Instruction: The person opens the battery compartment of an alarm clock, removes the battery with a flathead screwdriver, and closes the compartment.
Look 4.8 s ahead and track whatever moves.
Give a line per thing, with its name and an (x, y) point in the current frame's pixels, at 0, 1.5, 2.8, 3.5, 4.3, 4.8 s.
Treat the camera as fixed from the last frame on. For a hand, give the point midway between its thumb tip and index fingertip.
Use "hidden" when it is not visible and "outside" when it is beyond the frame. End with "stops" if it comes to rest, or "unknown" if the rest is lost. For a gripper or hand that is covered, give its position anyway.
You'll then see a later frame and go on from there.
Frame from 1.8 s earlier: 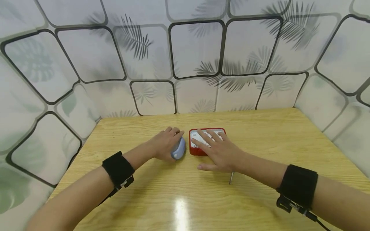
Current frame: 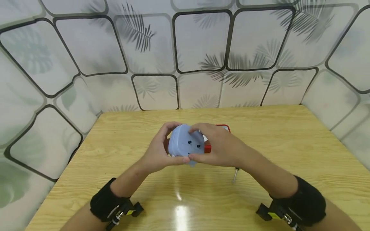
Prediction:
light blue alarm clock: (187, 143) (189, 155) (188, 151) (178, 142) (175, 139) (175, 139)
light blue battery cover: (191, 153) (192, 159) (190, 155) (192, 162) (206, 170) (207, 170)
green and gold battery: hidden hidden (188, 158) (182, 145) (178, 141) (178, 141)
left hand: (186, 140) (184, 149) (181, 143) (171, 135) (167, 132) (167, 132)
right hand: (191, 144) (193, 163) (195, 157) (197, 163) (207, 173) (229, 154)

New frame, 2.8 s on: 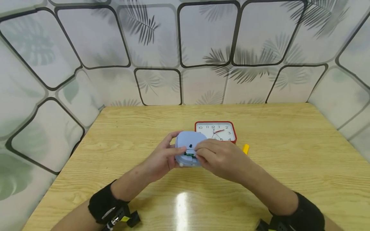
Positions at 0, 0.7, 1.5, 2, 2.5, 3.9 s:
light blue alarm clock: (191, 148) (181, 138) (178, 136) (178, 135) (178, 136) (182, 140)
light blue battery cover: (193, 152) (195, 159) (208, 168) stops
green and gold battery: (191, 155) (184, 141) (181, 138) (181, 138) (181, 138) (185, 145)
yellow-handled flathead screwdriver: (243, 158) (243, 158) (243, 158) (243, 158) (239, 162) (219, 130)
left hand: (184, 139) (173, 131) (170, 128) (169, 128) (170, 128) (175, 135)
right hand: (198, 154) (201, 160) (210, 170) (232, 152) (243, 150) (233, 125)

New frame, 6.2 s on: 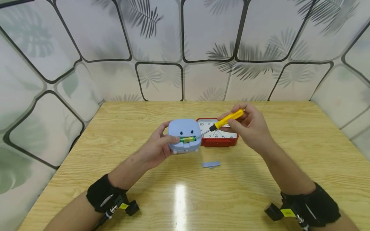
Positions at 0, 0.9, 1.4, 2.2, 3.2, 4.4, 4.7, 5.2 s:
light blue alarm clock: (184, 135) (186, 138) (185, 137) (184, 135) (184, 136) (184, 136) (182, 132) (180, 129)
green and gold battery: (188, 139) (189, 143) (189, 141) (187, 138) (188, 140) (187, 139) (186, 136) (184, 133)

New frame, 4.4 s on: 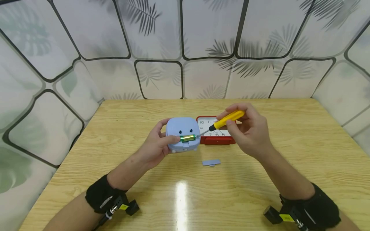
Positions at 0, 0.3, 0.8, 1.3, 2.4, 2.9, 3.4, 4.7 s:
light blue alarm clock: (183, 134) (181, 131) (180, 127) (182, 131) (183, 134) (183, 135) (184, 136) (191, 143)
green and gold battery: (187, 138) (185, 134) (184, 131) (186, 136) (185, 138) (186, 138) (186, 139) (194, 148)
yellow-handled flathead screwdriver: (219, 124) (220, 120) (220, 117) (233, 116) (252, 140) (254, 147) stops
left hand: (175, 129) (174, 125) (172, 123) (174, 126) (175, 126) (175, 126) (176, 127) (184, 134)
right hand: (227, 116) (230, 113) (232, 110) (238, 100) (244, 125) (244, 135) (244, 135) (202, 152)

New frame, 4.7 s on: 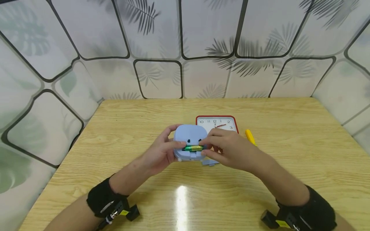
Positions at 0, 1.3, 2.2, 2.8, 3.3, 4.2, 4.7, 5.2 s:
light blue alarm clock: (190, 142) (190, 144) (187, 138) (179, 132) stops
green and gold battery: (194, 148) (196, 151) (201, 144) (206, 143) (213, 150) (217, 152) stops
left hand: (183, 133) (184, 135) (180, 130) (171, 124) (171, 124) stops
right hand: (201, 152) (202, 154) (205, 148) (207, 146) (212, 151) (218, 155) stops

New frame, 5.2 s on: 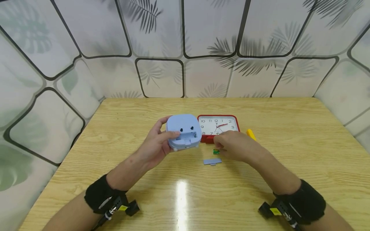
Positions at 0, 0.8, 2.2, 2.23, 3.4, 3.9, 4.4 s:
light blue alarm clock: (184, 132) (185, 134) (190, 140) (190, 140) (193, 141) stops
light blue battery cover: (213, 162) (212, 162) (193, 142) (193, 142) (195, 144) stops
left hand: (176, 125) (177, 126) (181, 130) (182, 130) (186, 134) stops
right hand: (219, 153) (214, 165) (205, 145) stops

